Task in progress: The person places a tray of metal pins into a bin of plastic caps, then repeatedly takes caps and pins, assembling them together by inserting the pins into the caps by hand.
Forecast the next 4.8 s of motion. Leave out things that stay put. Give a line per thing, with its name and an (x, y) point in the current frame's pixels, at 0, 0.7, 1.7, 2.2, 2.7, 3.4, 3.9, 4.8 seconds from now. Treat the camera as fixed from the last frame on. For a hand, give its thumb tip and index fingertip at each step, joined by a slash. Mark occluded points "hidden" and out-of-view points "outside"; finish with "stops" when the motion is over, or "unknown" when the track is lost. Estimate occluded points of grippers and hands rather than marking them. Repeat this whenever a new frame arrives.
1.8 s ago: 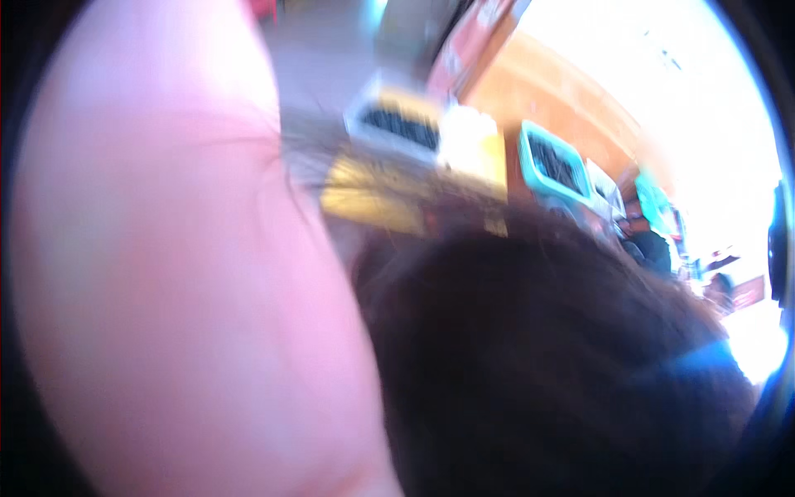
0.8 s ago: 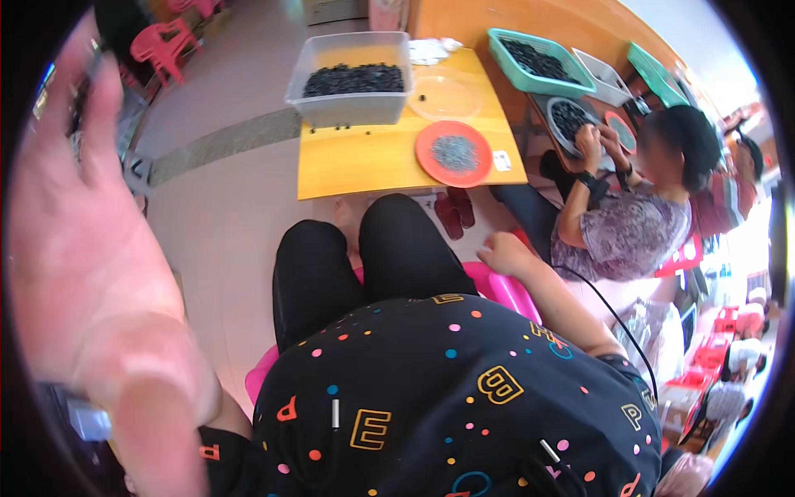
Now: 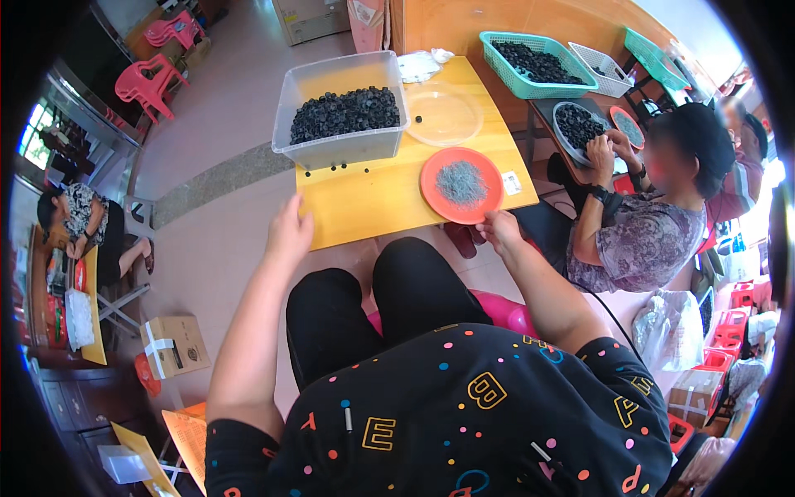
clear plastic bin of black caps: (342, 112) (360, 93) (294, 269) (290, 283) (270, 276) (280, 264) (278, 252) (278, 252)
orange plate of metal pins: (461, 184) (466, 177) (454, 197) (427, 147) (326, 238) (286, 243) (284, 242) (287, 247)
left hand: (312, 213)/(304, 190) (341, 101)/(333, 105) (312, 326)/(312, 324) (330, 347)/(329, 330) (318, 332)/(318, 318) (305, 308)/(303, 305) (279, 269)/(282, 280) (284, 274)/(268, 252)
right hand: (489, 207)/(485, 208) (488, 191)/(481, 191) (467, 224)/(464, 219) (451, 194)/(448, 189) (361, 267)/(356, 268) (337, 264)/(334, 255) (338, 262)/(340, 251) (340, 272)/(343, 257)

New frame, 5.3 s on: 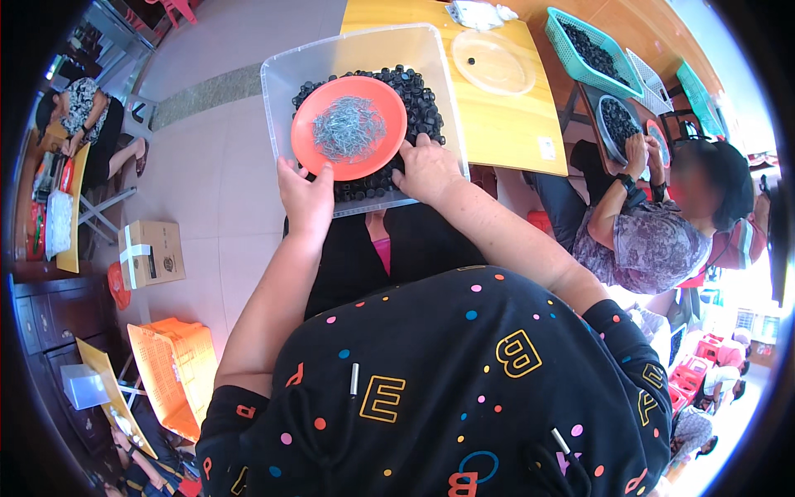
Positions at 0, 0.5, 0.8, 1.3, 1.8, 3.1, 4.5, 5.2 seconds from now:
orange plate of metal pins: (349, 127) (346, 124) (341, 98) (309, 173) (338, 202) (283, 200) (382, 177) (458, 234)
handful of black caps: hidden hidden hidden hidden (398, 106) (412, 94) (410, 113) (464, 244)
left hand: (331, 158)/(288, 150) (327, 152)/(321, 147) (311, 136)/(305, 124) (267, 217)/(264, 197) (295, 231)/(296, 207) (247, 244)/(244, 226) (335, 198)/(338, 181) (418, 238)/(422, 224)
right hand: (402, 171)/(412, 147) (386, 175)/(402, 128) (386, 157)/(394, 114) (395, 156)/(393, 123) (385, 117)/(386, 108) (410, 115)/(409, 98) (398, 128)/(398, 119) (463, 252)/(462, 224)

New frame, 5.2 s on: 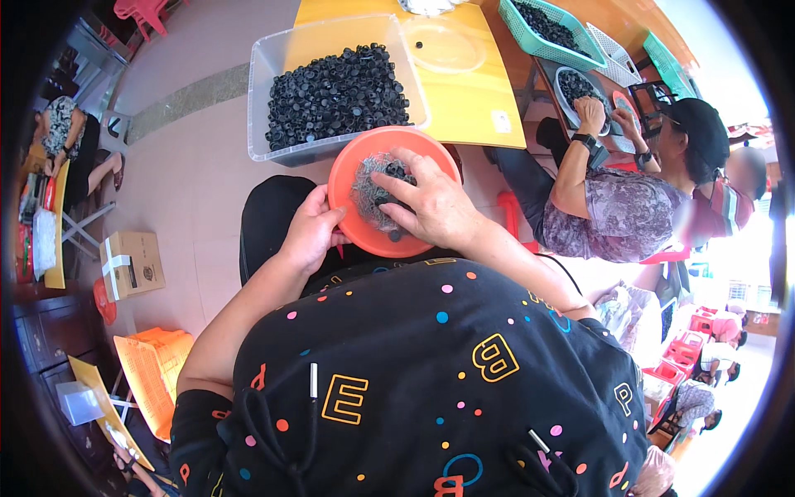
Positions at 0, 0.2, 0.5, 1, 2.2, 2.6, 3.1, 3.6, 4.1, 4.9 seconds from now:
clear plastic bin of black caps: (335, 91) (335, 91) (335, 91) (335, 89) (295, 78) (300, 95) (281, 112) (244, 115) stops
orange plate of metal pins: (394, 191) (396, 208) (391, 200) (385, 200) (384, 218) (340, 183) (303, 159) (301, 159) (322, 104) (322, 104)
handful of black caps: (395, 196) (414, 220) (408, 208) (403, 209) (405, 226) (360, 193) (302, 171) (298, 172) (330, 107) (330, 107)
left hand: (348, 199)/(354, 184) (352, 222)/(356, 205) (349, 211)/(353, 195) (275, 146)/(280, 148) (250, 173)/(250, 159) (250, 190)/(253, 169) (247, 206)/(248, 186) (240, 182)/(232, 163) (254, 177)/(248, 162) (257, 164)/(250, 158)
right hand: (395, 206)/(389, 173) (446, 178)/(449, 160) (435, 168)/(433, 167) (426, 160)/(417, 161) (406, 173)/(403, 178) (364, 136)/(356, 144) (325, 139)/(325, 147) (315, 154)/(328, 131) (302, 136)/(300, 128) (305, 131)/(308, 127)

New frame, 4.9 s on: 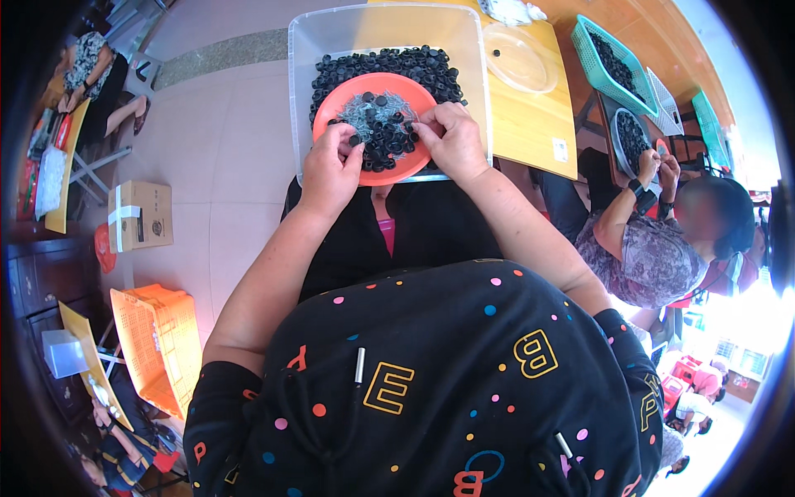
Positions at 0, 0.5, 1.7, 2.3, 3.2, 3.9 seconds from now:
black plastic cap: (355, 140) (342, 125) (421, 125) (429, 126) (440, 127) hidden
black plastic cap: hidden hidden hidden (428, 55) (467, 103) (450, 141)
small metal pin: (409, 123) (445, 108) (436, 124) (482, 98) (474, 102) (459, 139)
left hand: (364, 144)/(358, 135) (350, 129)/(347, 111) (422, 132)/(424, 114) (429, 61)/(420, 58) (459, 92)/(465, 97) (444, 124)/(450, 124)
right hand: (425, 124)/(429, 121) (456, 112)/(458, 113) (453, 124)/(452, 120) (490, 98)/(489, 99) (488, 104)/(485, 102) (474, 140)/(472, 134)

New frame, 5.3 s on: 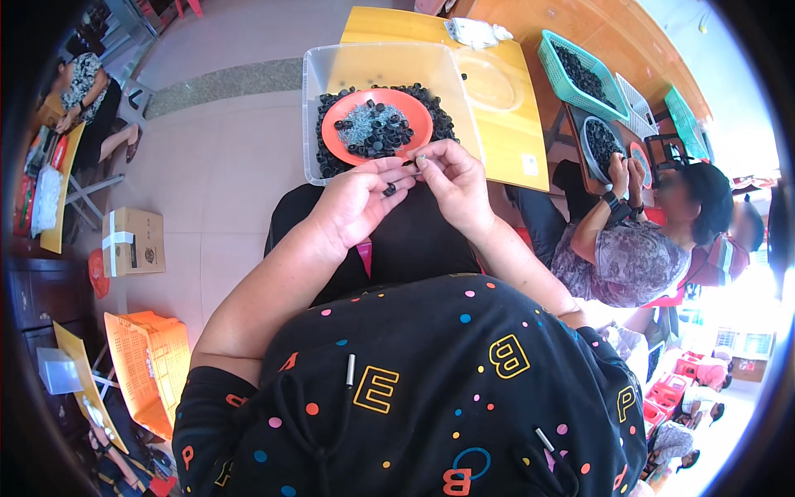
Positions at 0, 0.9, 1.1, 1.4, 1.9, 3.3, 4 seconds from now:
black plastic cap: (389, 190) (403, 163) (411, 162) (413, 159) (413, 161) (417, 166) (413, 159)
black plastic cap: (410, 163) hidden hidden hidden hidden (427, 171) (427, 165)
left hand: (393, 169)/(409, 159) (401, 151)/(417, 145) (407, 152)/(422, 143) (409, 150)/(424, 140) (409, 153)/(421, 142) (414, 149)/(435, 150) (408, 143)/(426, 143)
right hand: (423, 160)/(420, 155) (431, 169)/(432, 155) (431, 168)/(433, 155) (433, 166)/(438, 152) (430, 168)/(441, 156) (426, 176)/(437, 148) (434, 171)/(443, 161)

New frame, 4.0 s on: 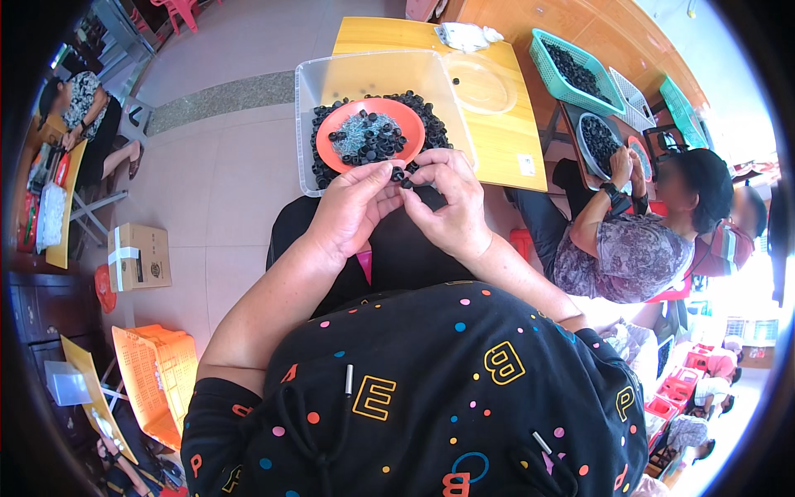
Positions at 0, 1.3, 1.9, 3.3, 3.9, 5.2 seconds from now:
black plastic cap: (397, 175) (405, 182) (402, 187) (475, 67) stops
left hand: (387, 163)/(405, 161) (398, 168)/(421, 171) (395, 172)/(412, 169) (389, 104)/(388, 101) (348, 97)/(352, 97) (379, 141)/(377, 135)
right hand: (414, 189)/(422, 179) (407, 191)/(406, 163) (414, 191)/(410, 165) (417, 95)/(410, 90) (386, 112)/(381, 110) (402, 98)/(402, 100)

